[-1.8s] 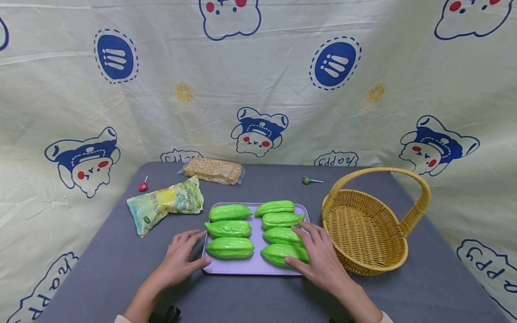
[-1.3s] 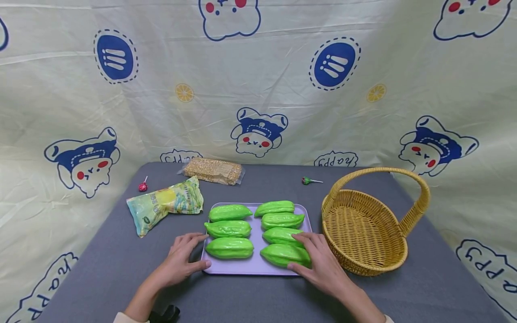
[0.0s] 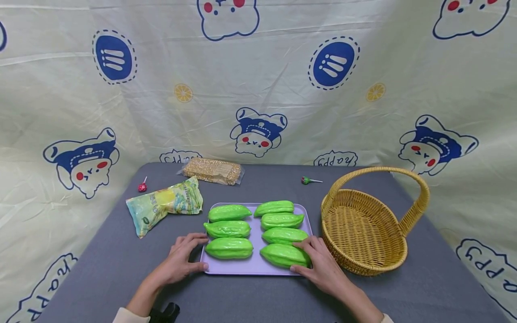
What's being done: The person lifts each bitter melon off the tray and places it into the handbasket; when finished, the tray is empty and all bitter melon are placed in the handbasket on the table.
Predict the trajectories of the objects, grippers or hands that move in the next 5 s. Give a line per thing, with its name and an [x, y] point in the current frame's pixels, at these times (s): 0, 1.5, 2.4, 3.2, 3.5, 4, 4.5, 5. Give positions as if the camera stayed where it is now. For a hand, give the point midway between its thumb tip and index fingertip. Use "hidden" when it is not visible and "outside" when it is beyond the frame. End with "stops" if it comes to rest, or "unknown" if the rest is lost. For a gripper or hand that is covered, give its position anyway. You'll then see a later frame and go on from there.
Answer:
green bitter melon: [284, 256] [288, 252] [330, 233] [358, 217] [360, 210] [358, 201] [357, 202] [353, 208]
right hand: [300, 254] [304, 251] [347, 233] [375, 217] [377, 209] [371, 199] [370, 200] [367, 205]

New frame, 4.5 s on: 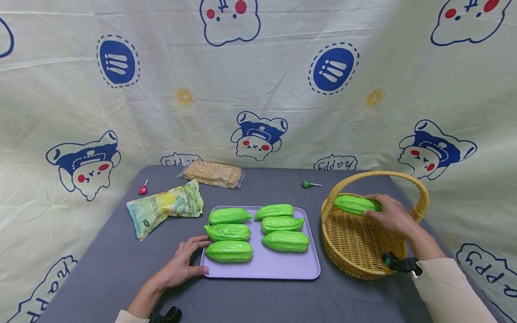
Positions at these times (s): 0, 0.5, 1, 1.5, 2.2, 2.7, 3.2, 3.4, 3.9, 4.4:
green bitter melon: [357, 205] [353, 212] stops
right hand: [370, 204] [367, 209] [366, 211] [365, 212] [359, 209] [359, 209] [360, 206] [361, 201] [353, 206] [332, 225]

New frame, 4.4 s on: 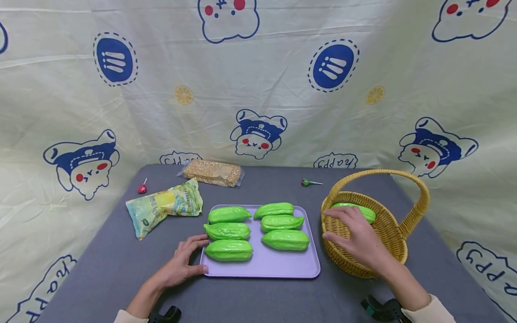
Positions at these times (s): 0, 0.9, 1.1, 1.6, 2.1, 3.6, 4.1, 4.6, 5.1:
green bitter melon: [285, 240] [285, 240] [285, 240] [283, 239] [283, 238] [282, 253] [289, 242] [313, 230] [341, 222]
right hand: [332, 224] [294, 242] [292, 242] [289, 241] [290, 239] [288, 250] [297, 241] [321, 229] [350, 222]

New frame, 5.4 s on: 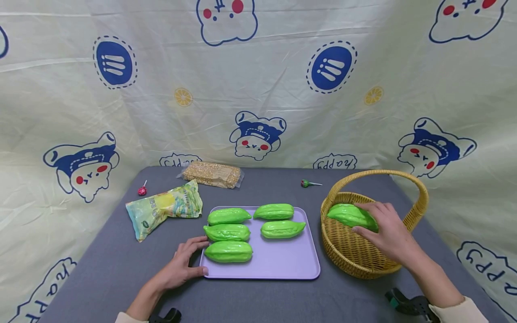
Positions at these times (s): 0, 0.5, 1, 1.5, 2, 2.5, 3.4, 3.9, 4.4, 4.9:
green bitter melon: [352, 216] [354, 213] [353, 212] [351, 215] [354, 223] [357, 227] stops

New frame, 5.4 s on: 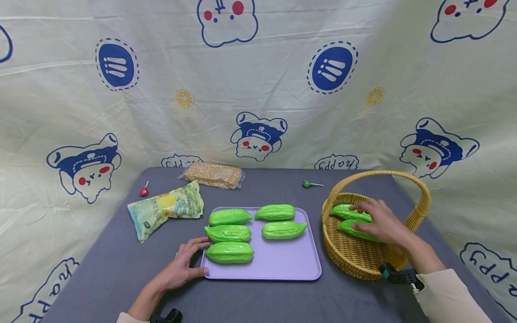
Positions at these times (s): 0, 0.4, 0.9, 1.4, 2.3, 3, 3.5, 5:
right hand: [359, 217] [348, 218] [328, 224] [296, 238] [253, 249] [235, 250] [233, 252] [248, 250]

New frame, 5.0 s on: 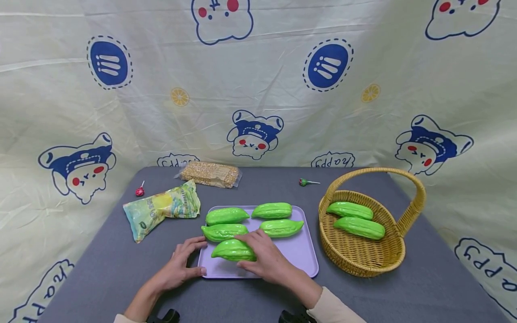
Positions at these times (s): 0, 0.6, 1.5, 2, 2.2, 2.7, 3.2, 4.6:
green bitter melon: [236, 250] [269, 240] [332, 235] [351, 234] [357, 235] [361, 238] [362, 241] [358, 242]
right hand: [245, 249] [277, 239] [338, 233] [358, 233] [364, 233] [368, 236] [368, 240] [361, 239]

